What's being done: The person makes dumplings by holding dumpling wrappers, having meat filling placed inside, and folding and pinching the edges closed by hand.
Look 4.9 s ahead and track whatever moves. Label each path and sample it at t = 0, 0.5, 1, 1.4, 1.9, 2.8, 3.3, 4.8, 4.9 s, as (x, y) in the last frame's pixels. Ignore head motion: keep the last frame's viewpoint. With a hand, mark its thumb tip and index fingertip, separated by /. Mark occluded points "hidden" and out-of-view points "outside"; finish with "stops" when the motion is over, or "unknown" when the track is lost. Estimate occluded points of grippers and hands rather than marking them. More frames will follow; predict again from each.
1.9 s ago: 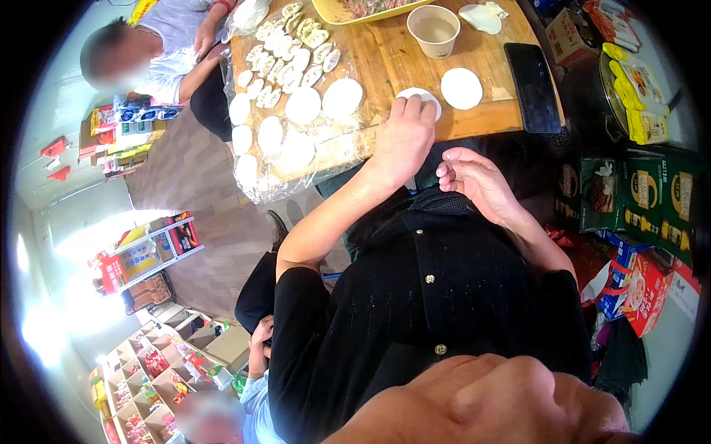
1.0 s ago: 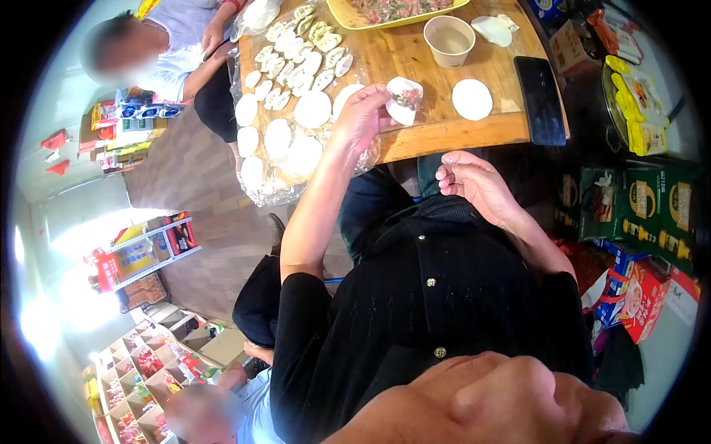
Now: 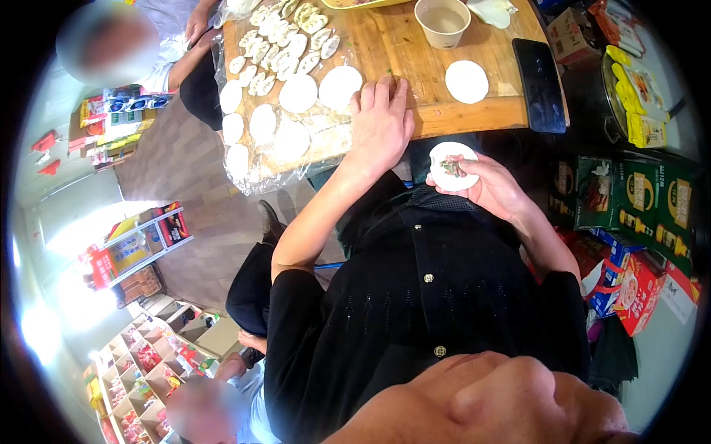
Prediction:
white dumpling wrapper with meat filling: (453, 166) (455, 161) (459, 161) (467, 172) (472, 169) (498, 128) (499, 127) (503, 110) (506, 111)
left hand: (408, 115)/(405, 88) (437, 140)/(431, 103) (429, 159)/(454, 133) (435, 198)/(471, 163) (435, 194)/(452, 157) (458, 45)/(442, 19) (455, 58)/(466, 24) (450, 64)/(452, 34) (459, 47)/(445, 23)
right hand: (462, 157)/(438, 155) (464, 150)/(443, 151) (471, 147)/(445, 149) (488, 150)/(456, 153) (493, 145)/(460, 147) (528, 109)/(481, 101) (529, 110)/(487, 102) (544, 94)/(495, 81) (550, 98)/(499, 81)

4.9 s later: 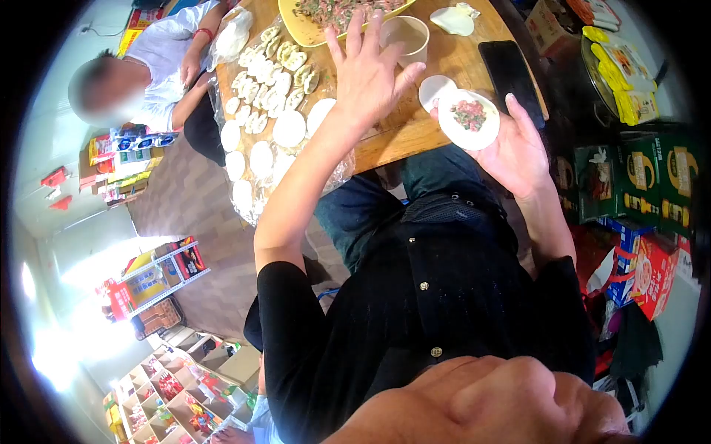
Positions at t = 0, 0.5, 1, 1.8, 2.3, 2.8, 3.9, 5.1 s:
white dumpling wrapper with meat filling: (469, 118) (478, 115) (470, 113) (447, 137) (435, 149) (413, 205) (370, 220) (352, 222)
left hand: (417, 65)/(402, 44) (422, 56)/(400, 35) (453, 171)/(462, 134) (426, 162)/(426, 104) (411, 186)/(420, 186) (410, 225)/(407, 225) (382, 221)/(370, 208) (351, 227)/(344, 217)
right hand: (510, 95)/(458, 90) (519, 96)/(466, 91) (509, 92)/(462, 84) (488, 106)/(435, 111) (463, 111)/(425, 111) (431, 184)/(395, 184) (382, 226)/(370, 214) (362, 221)/(351, 213)

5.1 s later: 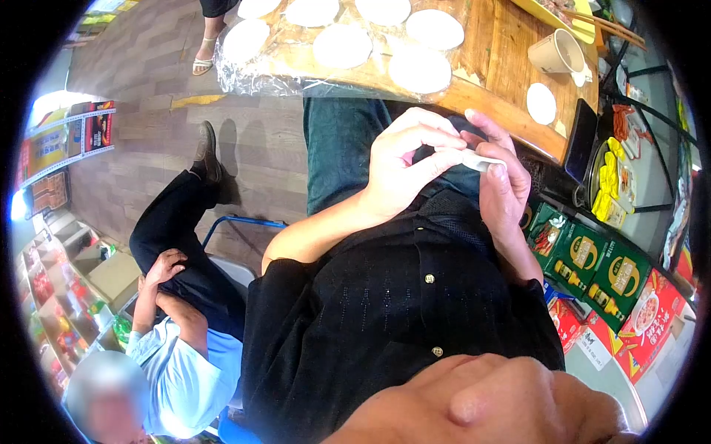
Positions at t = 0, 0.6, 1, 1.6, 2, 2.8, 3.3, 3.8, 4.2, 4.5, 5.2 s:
white dumpling wrapper with meat filling: (469, 159) (469, 152) (471, 153) (435, 157) (393, 190) (384, 232) (389, 246) (376, 251) stops
left hand: (456, 163)/(459, 145) (462, 163)/(449, 98) (466, 154)/(456, 103) (448, 173)/(446, 158) (403, 217)/(389, 186) (387, 255)/(391, 227) (384, 257)/(386, 221) (379, 256)/(374, 219) (383, 256)/(376, 218) (387, 263)/(386, 226) (388, 254)/(387, 221)
right hand: (495, 167)/(472, 147) (492, 151)/(485, 143) (478, 157)/(481, 147) (458, 158)/(457, 142) (420, 181)/(414, 170) (401, 240)/(399, 195) (406, 246)/(415, 198) (400, 253)/(432, 213) (397, 253)/(408, 232) (398, 253)/(414, 225) (398, 249)/(416, 233)

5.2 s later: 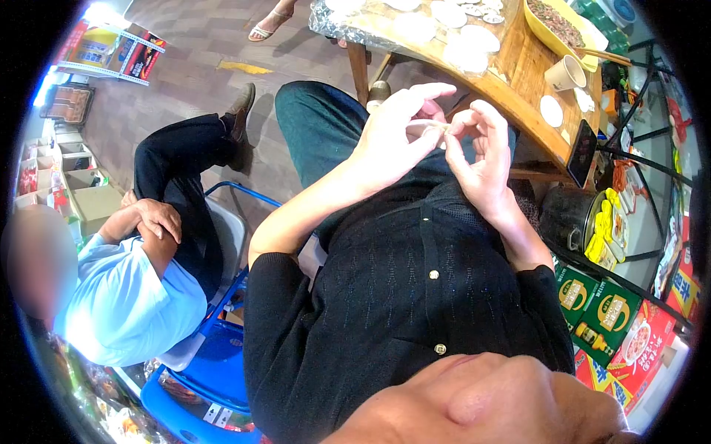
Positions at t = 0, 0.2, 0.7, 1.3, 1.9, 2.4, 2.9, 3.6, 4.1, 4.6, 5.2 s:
white dumpling wrapper with meat filling: (431, 128) (430, 130) (438, 136) (447, 138) (447, 139) (449, 143) (451, 149) (443, 124) (445, 109) (452, 123) (452, 130)
left hand: (437, 134)/(449, 90) (439, 139)/(449, 93) (441, 131)/(447, 90) (441, 132)/(442, 82) (444, 137)/(445, 86) (443, 133)/(441, 82) (444, 137)/(441, 84) (438, 128)/(448, 87) (440, 108)/(438, 85) (451, 126)/(438, 66) (450, 135)/(451, 80)
right hand: (444, 139)/(470, 101) (445, 134)/(472, 97) (444, 147)/(468, 105) (454, 141)/(480, 102) (452, 137)/(479, 96) (451, 138)/(482, 99) (455, 145)/(479, 103) (452, 129)/(462, 109) (450, 117)/(461, 79) (465, 126)/(481, 90) (465, 126)/(481, 98)

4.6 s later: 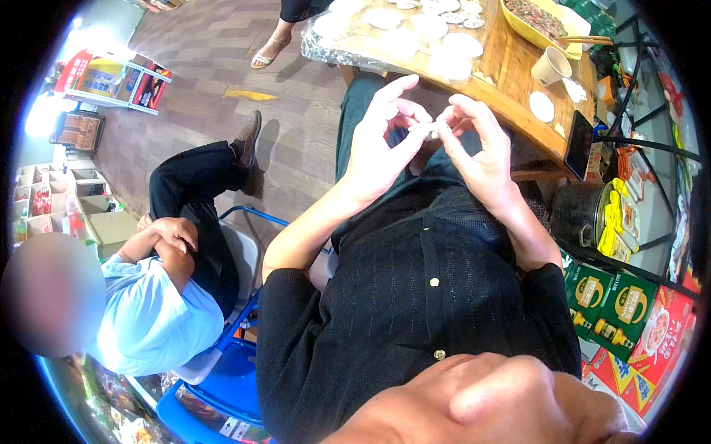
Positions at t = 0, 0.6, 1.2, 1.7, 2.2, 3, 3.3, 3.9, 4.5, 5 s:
white dumpling wrapper with meat filling: (430, 130) (431, 136) (442, 139) (453, 180) (454, 171) (457, 155) (445, 109) (432, 92) (435, 81) (442, 81)
left hand: (429, 133)/(410, 79) (430, 141)/(424, 90) (434, 146)/(429, 99) (441, 176)/(453, 162) (453, 185)/(462, 183) (458, 160)/(456, 153) (440, 105)/(449, 104) (420, 78)/(443, 91) (431, 80)/(438, 84) (446, 90)/(446, 79)
right hand: (444, 131)/(453, 94) (444, 132)/(454, 102) (450, 146)/(453, 113) (477, 149)/(474, 138) (492, 145)/(488, 136) (489, 137)/(483, 129) (473, 114)/(466, 104) (444, 88)/(446, 69) (450, 78)/(447, 66) (453, 85)/(457, 65)

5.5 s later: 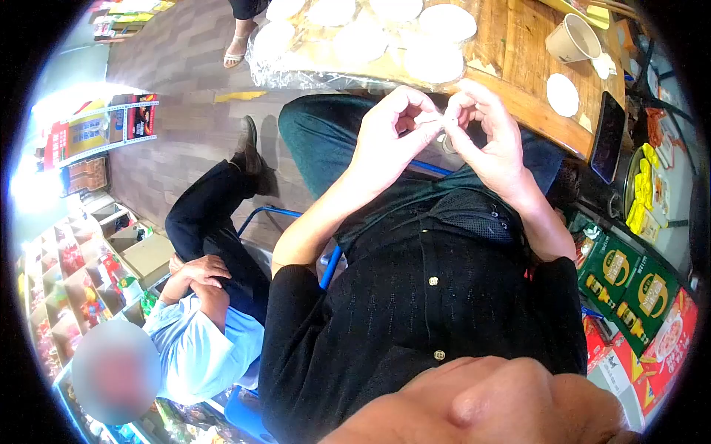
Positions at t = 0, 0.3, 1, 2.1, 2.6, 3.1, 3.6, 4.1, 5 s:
white dumpling wrapper with meat filling: (438, 121) (442, 118) (445, 108) outside outside outside outside stops
left hand: (438, 127)/(434, 109) (446, 128)/(448, 112) (446, 109)/(450, 98) outside outside outside outside (436, 138)/(447, 129) outside
right hand: (448, 128)/(455, 83) (455, 122)/(484, 74) (465, 113)/(472, 83) (508, 74)/(504, 58) (508, 72)/(505, 57) (510, 72)/(506, 59) (507, 71)/(502, 59) (512, 77)/(514, 44) outside

